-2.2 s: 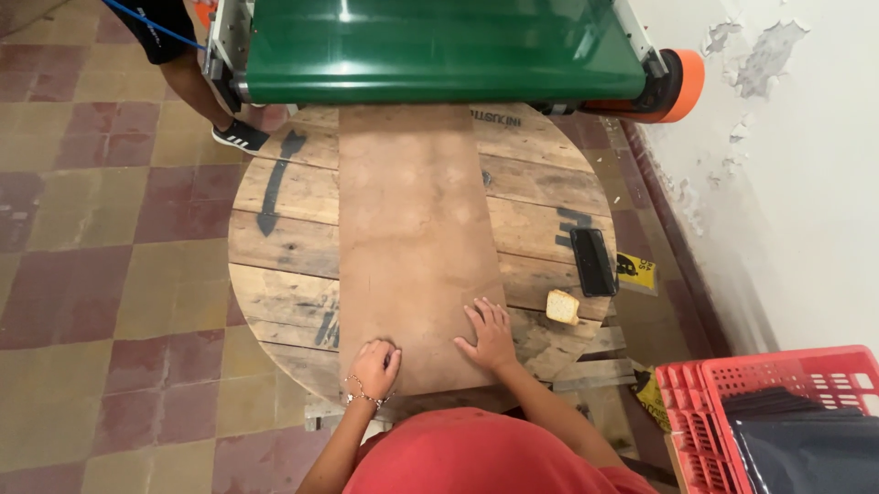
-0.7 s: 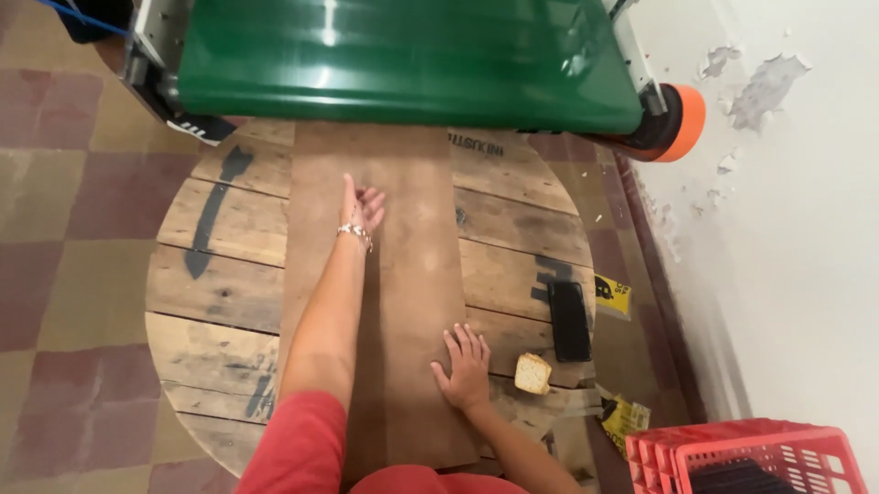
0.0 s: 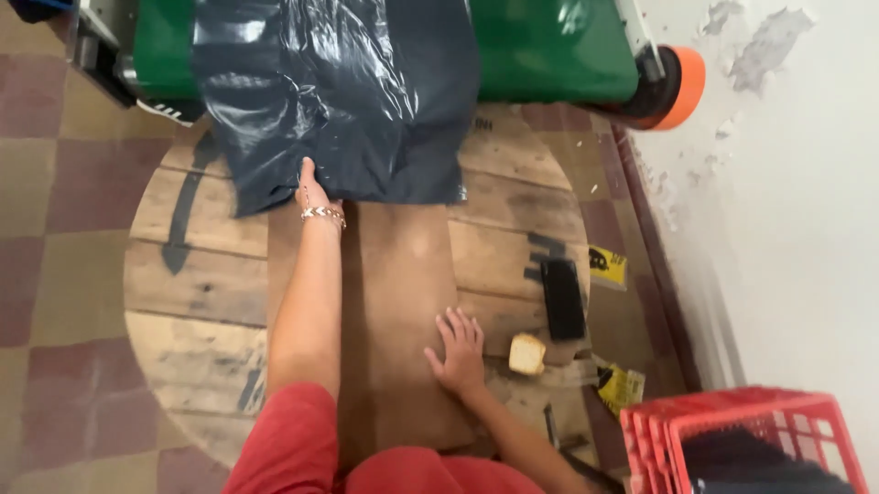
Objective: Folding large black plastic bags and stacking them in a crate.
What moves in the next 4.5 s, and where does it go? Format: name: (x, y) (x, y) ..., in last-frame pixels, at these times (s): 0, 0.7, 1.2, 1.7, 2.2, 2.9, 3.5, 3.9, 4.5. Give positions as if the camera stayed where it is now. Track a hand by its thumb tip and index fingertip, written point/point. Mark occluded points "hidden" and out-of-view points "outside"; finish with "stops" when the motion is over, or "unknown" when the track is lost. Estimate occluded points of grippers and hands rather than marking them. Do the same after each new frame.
large black plastic bag: (336, 96) (304, 333) (276, 337) (340, 270) (343, 326) (340, 313) (337, 341) (340, 359) (324, 335)
left hand: (309, 155)/(313, 167) outside (137, 207)/(100, 256) (204, 401)/(183, 411) (198, 469)/(170, 475) (338, 264)/(335, 253) (161, 247)/(227, 249) (318, 282)/(302, 252) (177, 266)/(181, 261)
right hand: (426, 350)/(437, 318) (506, 364)/(525, 338) (515, 324)/(510, 327) (481, 346)/(503, 325) (500, 404)/(505, 378) (404, 195)/(409, 169) (428, 291)/(427, 294) (352, 311)/(356, 265) (459, 247)/(455, 243)

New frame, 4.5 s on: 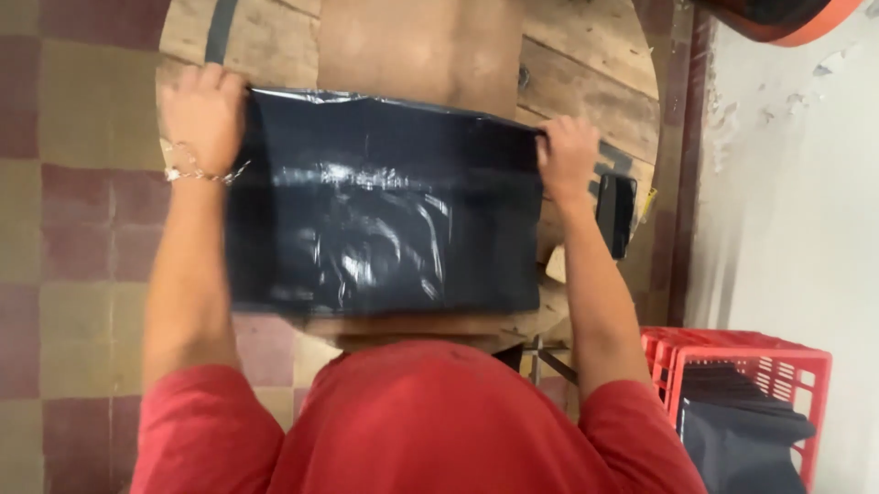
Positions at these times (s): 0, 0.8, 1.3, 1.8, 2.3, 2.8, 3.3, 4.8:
large black plastic bag: (385, 203) (383, 233) (390, 241) (395, 236) (415, 277) (445, 245) (458, 243) outside
left hand: (234, 92)/(236, 88) (395, 275)/(393, 245) (391, 232)/(391, 196) (327, 299)/(329, 270) (377, 257)/(381, 278) (384, 243)/(367, 247) (420, 270)/(420, 231) outside
right hand: (542, 136)/(541, 130) (391, 285)/(396, 245) (406, 237)/(412, 198) (388, 288)/(399, 241) (386, 347)/(384, 346) (463, 298)/(453, 300) (397, 338)/(417, 287) outside

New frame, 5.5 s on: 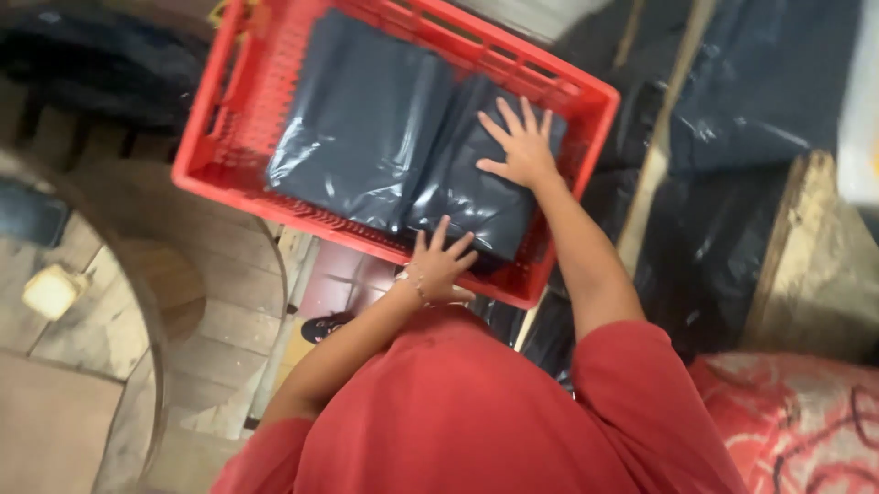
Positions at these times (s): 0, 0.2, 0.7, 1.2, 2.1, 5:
square piece of toasted bread: (52, 291) (52, 291) (52, 291) (50, 300) (35, 312) (56, 289)
left hand: (474, 303)/(474, 256) (473, 298)/(468, 257) (243, 392)/(237, 384) outside outside outside
right hand: (477, 167)/(479, 117) (472, 163)/(470, 115) (170, 303)/(146, 284) (45, 311)/(26, 288) outside outside

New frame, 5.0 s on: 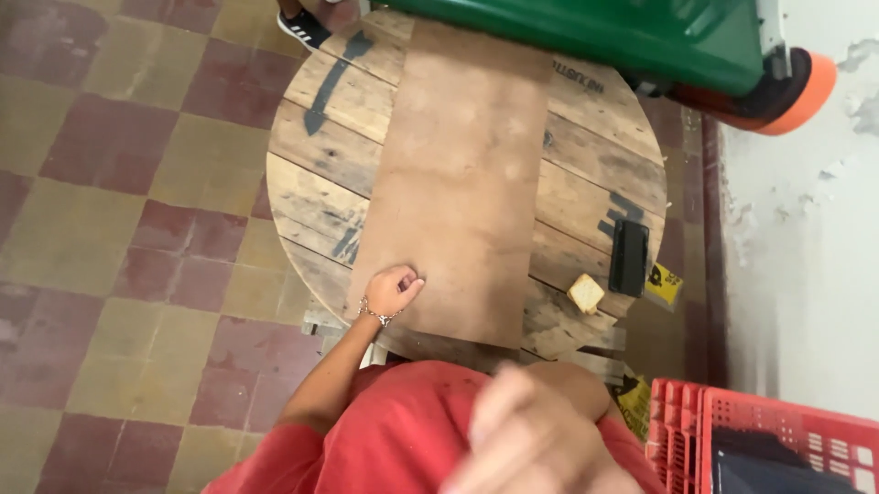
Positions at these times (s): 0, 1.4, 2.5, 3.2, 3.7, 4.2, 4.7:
large black plastic bag: hidden hidden hidden outside (493, 44) (424, 217) (450, 156)
left hand: (421, 281)/(411, 286) (429, 281)/(423, 285) (457, 125)/(455, 140) (453, 30)/(458, 48) (447, 130)/(436, 132) (374, 108)/(373, 95) (353, 142)/(322, 130)
right hand: (513, 415)/(504, 447) (474, 291)/(493, 258) (487, 269)/(502, 243) (498, 256)/(512, 239) (523, 234)/(554, 221) (591, 306)/(590, 309) (558, 215)/(568, 222)

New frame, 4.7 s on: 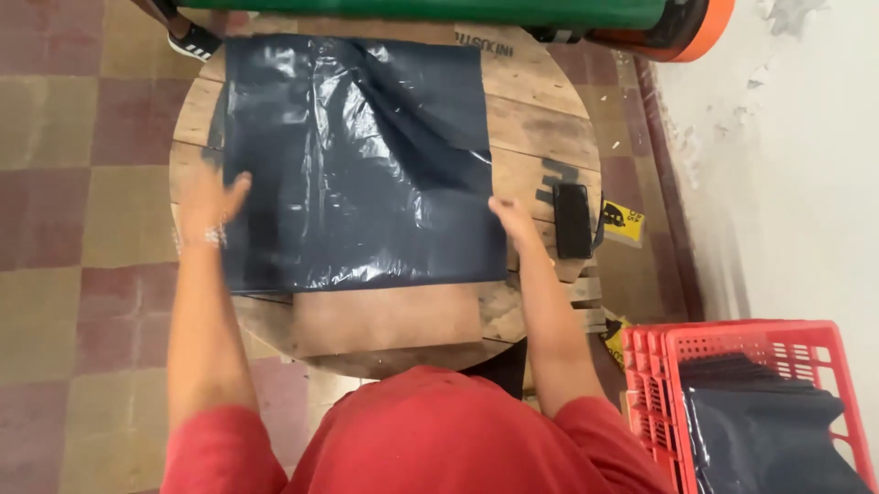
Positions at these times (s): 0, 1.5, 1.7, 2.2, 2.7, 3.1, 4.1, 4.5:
large black plastic bag: (360, 165) (352, 204) (350, 204) (354, 227) (360, 233) (363, 240) stops
left hand: (250, 176)/(214, 171) (354, 163)/(343, 152) (288, 130)/(310, 138) (202, 150)/(217, 158) (314, 194)/(304, 166) (297, 180)/(287, 150) (269, 302)/(269, 296) (350, 290)/(347, 257)
right hand: (486, 197)/(501, 199) (421, 112)/(425, 74) (422, 111)/(424, 89) (441, 190)/(438, 187) (407, 207)/(409, 169) (424, 181)/(427, 147) (467, 271)/(459, 260) (371, 286)/(370, 246)

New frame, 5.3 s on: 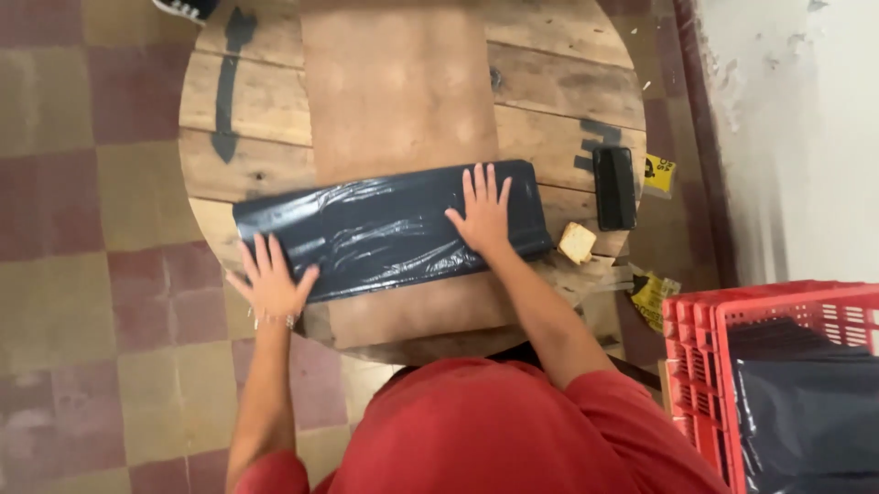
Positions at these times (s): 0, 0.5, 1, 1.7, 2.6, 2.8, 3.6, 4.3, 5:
large black plastic bag: (391, 229) (398, 278) (459, 249) (471, 257) outside outside outside (847, 420) outside
left hand: (322, 269)/(283, 235) (376, 354)/(367, 343) (383, 237)/(377, 258) (413, 226)/(388, 208) (781, 376)/(788, 349) (811, 384)/(814, 361) (795, 470)/(828, 409) (806, 475)/(822, 412) (598, 417)/(600, 399)
right hand: (441, 213)/(456, 174) (382, 355)/(363, 313) (478, 273)/(456, 282) (434, 322)/(439, 277) outside outside outside outside outside

